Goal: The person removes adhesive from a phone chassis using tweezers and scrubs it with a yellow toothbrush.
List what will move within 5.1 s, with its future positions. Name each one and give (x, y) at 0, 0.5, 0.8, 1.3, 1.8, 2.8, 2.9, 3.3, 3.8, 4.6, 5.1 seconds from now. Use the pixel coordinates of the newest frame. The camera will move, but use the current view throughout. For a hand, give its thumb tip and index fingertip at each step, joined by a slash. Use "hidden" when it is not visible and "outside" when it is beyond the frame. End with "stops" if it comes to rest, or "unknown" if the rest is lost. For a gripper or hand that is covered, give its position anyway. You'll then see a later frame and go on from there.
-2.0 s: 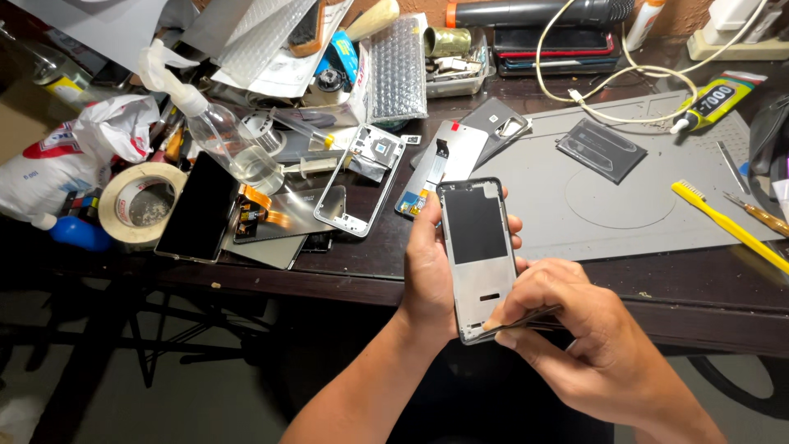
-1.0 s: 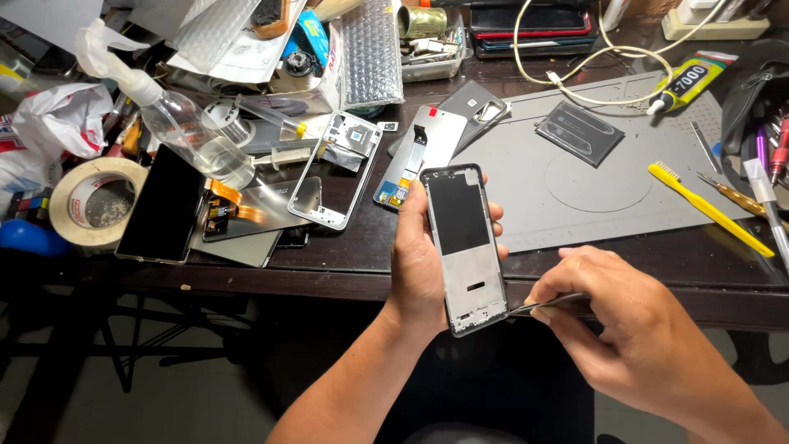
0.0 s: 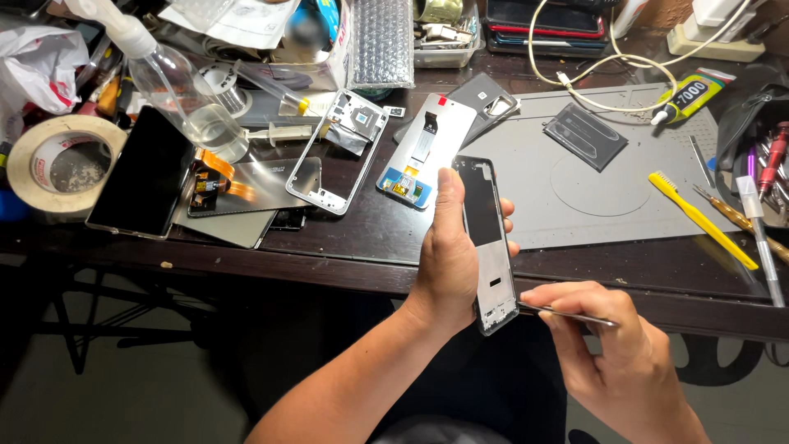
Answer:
silver and black phone chassis: (488, 244) (493, 246) (488, 246) (480, 232) (479, 229) (482, 235) (482, 236) (483, 236) (494, 239) (505, 248) (504, 254)
metal tweezers: (567, 314) (575, 292) (630, 269) (588, 295) (581, 295) (586, 292) (585, 299) (585, 296) (597, 300) (601, 285) (602, 281)
left hand: (443, 171)/(496, 188) (448, 171)/(502, 191) (443, 171)/(496, 190) (430, 155)/(496, 178) (428, 152)/(494, 177) (429, 158)/(498, 182) (431, 159)/(500, 181) (428, 159)/(498, 178) (439, 163)/(510, 180) (456, 168)/(518, 189) (453, 178)/(519, 194)
right hand: (552, 315)/(563, 312) (553, 285)/(557, 281) (601, 283)/(619, 260) (552, 301)/(586, 287) (543, 300)/(574, 287) (542, 295)/(570, 283) (543, 301)/(568, 291) (540, 295)/(563, 289) (550, 293)/(573, 291) (556, 277)/(578, 274) (555, 275)/(576, 272)

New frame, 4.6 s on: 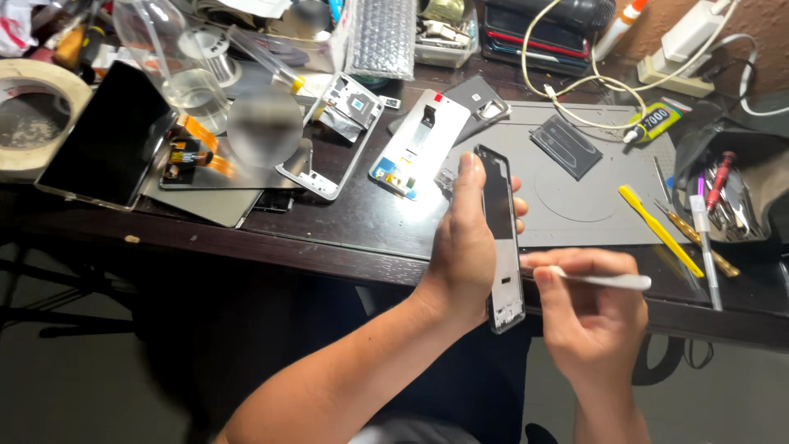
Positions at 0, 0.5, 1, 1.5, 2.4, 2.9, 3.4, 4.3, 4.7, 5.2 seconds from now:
silver and black phone chassis: (503, 239) (501, 245) (509, 257) (501, 251) stops
metal tweezers: (588, 277) (589, 274) (587, 249) (579, 239) (581, 222) (606, 216) (601, 228) (585, 230) (609, 229) (638, 209)
left hand: (464, 158)/(517, 184) (461, 167)/(517, 190) (472, 176)/(527, 202) (470, 171)/(525, 196) (477, 174)/(533, 200) (479, 176)/(534, 200) (471, 174)/(529, 202) (475, 174)/(529, 206) (473, 175)/(529, 205) (464, 173)/(523, 202)
right hand: (547, 269)/(568, 267) (545, 268)/(566, 265) (547, 240)/(566, 241) (540, 230)/(557, 230) (540, 219)/(559, 219) (563, 201)/(577, 201) (560, 228)/(586, 219) (552, 232)/(574, 227) (570, 227)/(596, 223) (594, 231)/(616, 203)

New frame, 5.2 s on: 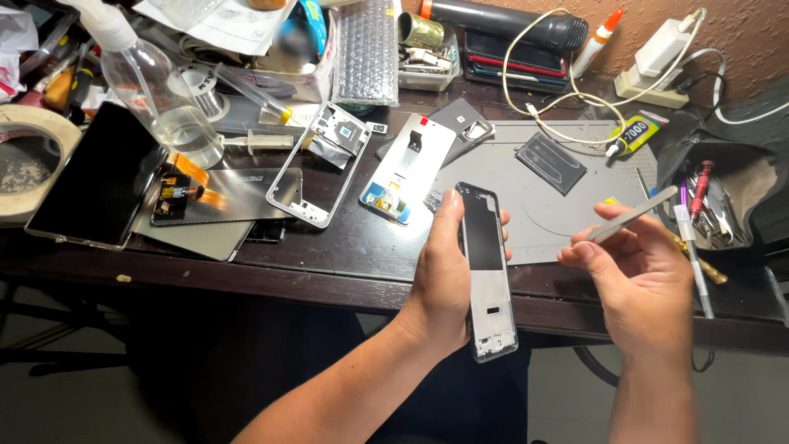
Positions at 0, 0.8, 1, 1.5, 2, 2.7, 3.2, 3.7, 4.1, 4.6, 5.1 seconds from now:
silver and black phone chassis: (487, 271) (480, 256) stops
metal tweezers: (620, 220) (658, 242) (609, 255) (565, 264) (558, 265) (568, 254) (558, 254) (559, 252) (593, 260) (573, 299) (568, 305)
left hand: (448, 193)/(508, 218) (440, 182)/(491, 199) (441, 184)/(494, 198) (435, 180)/(498, 202) (436, 179)/(496, 203) (439, 183)/(496, 204) (442, 182)/(499, 207) (443, 182)/(502, 207) (438, 182)/(497, 203) stops
right hand: (579, 243)/(599, 214) (614, 256)/(610, 246) (568, 264)/(569, 251) (531, 272)/(536, 261) (528, 271)/(528, 261) (531, 260)/(539, 250) (527, 257)/(527, 246) (529, 252)/(528, 244) (558, 260)/(563, 254) (541, 303)/(541, 290) (532, 308)/(539, 295)

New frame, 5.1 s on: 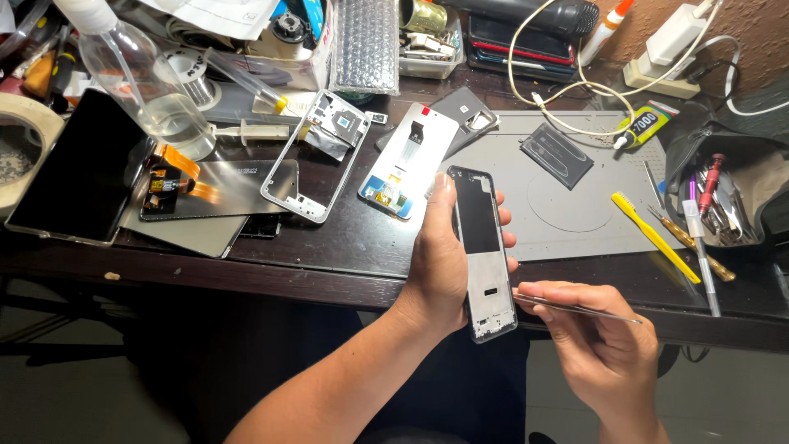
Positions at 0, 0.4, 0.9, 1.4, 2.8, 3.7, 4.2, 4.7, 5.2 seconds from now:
right hand: (540, 310)/(547, 297) (540, 310)/(544, 299) (544, 307)/(550, 297) (540, 309)/(547, 299) (541, 315)/(543, 304) (543, 323)/(548, 310) (542, 322)/(541, 312) (539, 311)/(546, 301) (537, 316)/(539, 307)

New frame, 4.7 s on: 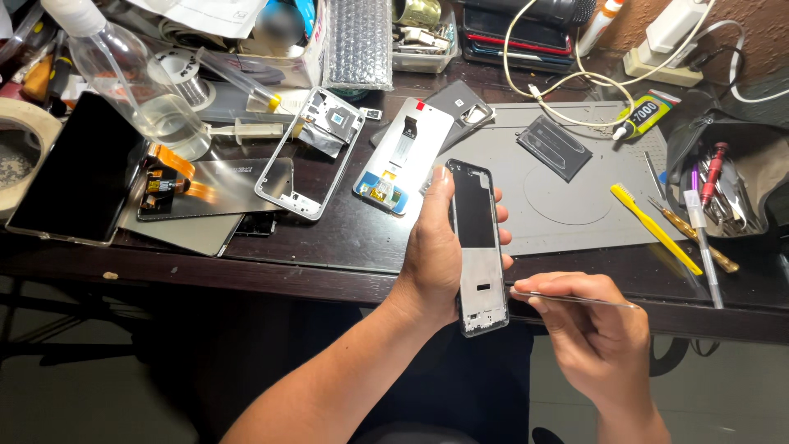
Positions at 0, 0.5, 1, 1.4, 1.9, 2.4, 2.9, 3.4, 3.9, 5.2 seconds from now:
silver and black phone chassis: (478, 248) (478, 248) (480, 250) (478, 250) (480, 249) (474, 249) (469, 253) (468, 252) (476, 259) (461, 247)
metal tweezers: (573, 298) (567, 301) (561, 303) (559, 294) (562, 291) (592, 206) (599, 209) stops
yellow toothbrush: (656, 229) (656, 229) (656, 229) (656, 229) (656, 229) (656, 229) (670, 224) (634, 268) (586, 289) (589, 248)
left hand: (440, 169)/(499, 195) (438, 170)/(500, 194) (444, 170)/(506, 197) (444, 171)/(505, 197) (442, 172)/(503, 195) (431, 168)/(502, 189) (431, 171)/(505, 193) (428, 170)/(506, 191) (432, 176)/(511, 198) (403, 175)/(489, 182)
right hand: (536, 301)/(543, 291) (534, 306)/(536, 297) (534, 309)/(529, 301) (533, 300)/(527, 295) (531, 300)/(529, 290) (604, 245)/(596, 237) (677, 238)/(677, 221) (631, 273)/(612, 259) (582, 293)/(569, 283) (570, 250)/(564, 242)

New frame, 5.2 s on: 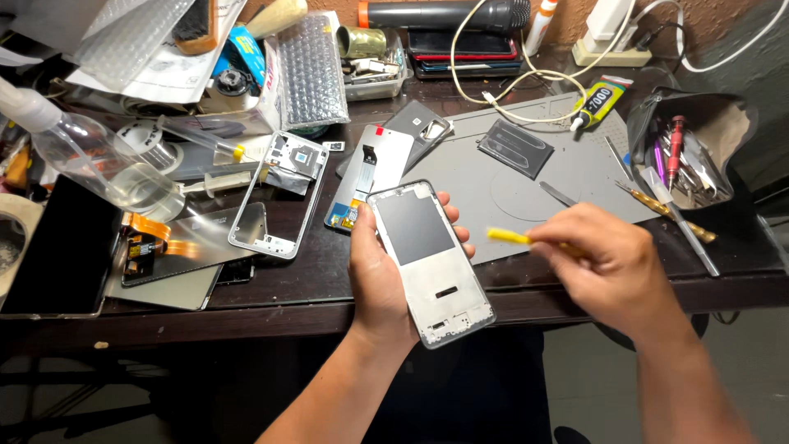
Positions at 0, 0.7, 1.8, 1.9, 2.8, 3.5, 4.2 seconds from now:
silver and black phone chassis: (430, 261) (437, 265) (444, 274) (444, 276) (452, 280) (452, 279) (447, 275)
yellow toothbrush: (549, 244) (548, 255) (528, 184) (534, 189) (467, 176) (497, 169) (539, 197)
left hand: (363, 201)/(447, 195) (384, 197)/(463, 200) (409, 194)/(487, 212) (410, 193)/(487, 213) (426, 197)/(493, 230) (422, 195)/(489, 228) (416, 194)/(489, 221)
right hand: (537, 247)/(529, 240) (534, 261)/(522, 252) (529, 186)/(521, 182) (534, 191)/(525, 186) (469, 182)/(460, 177) (498, 170)/(491, 166) (531, 200)/(519, 197)

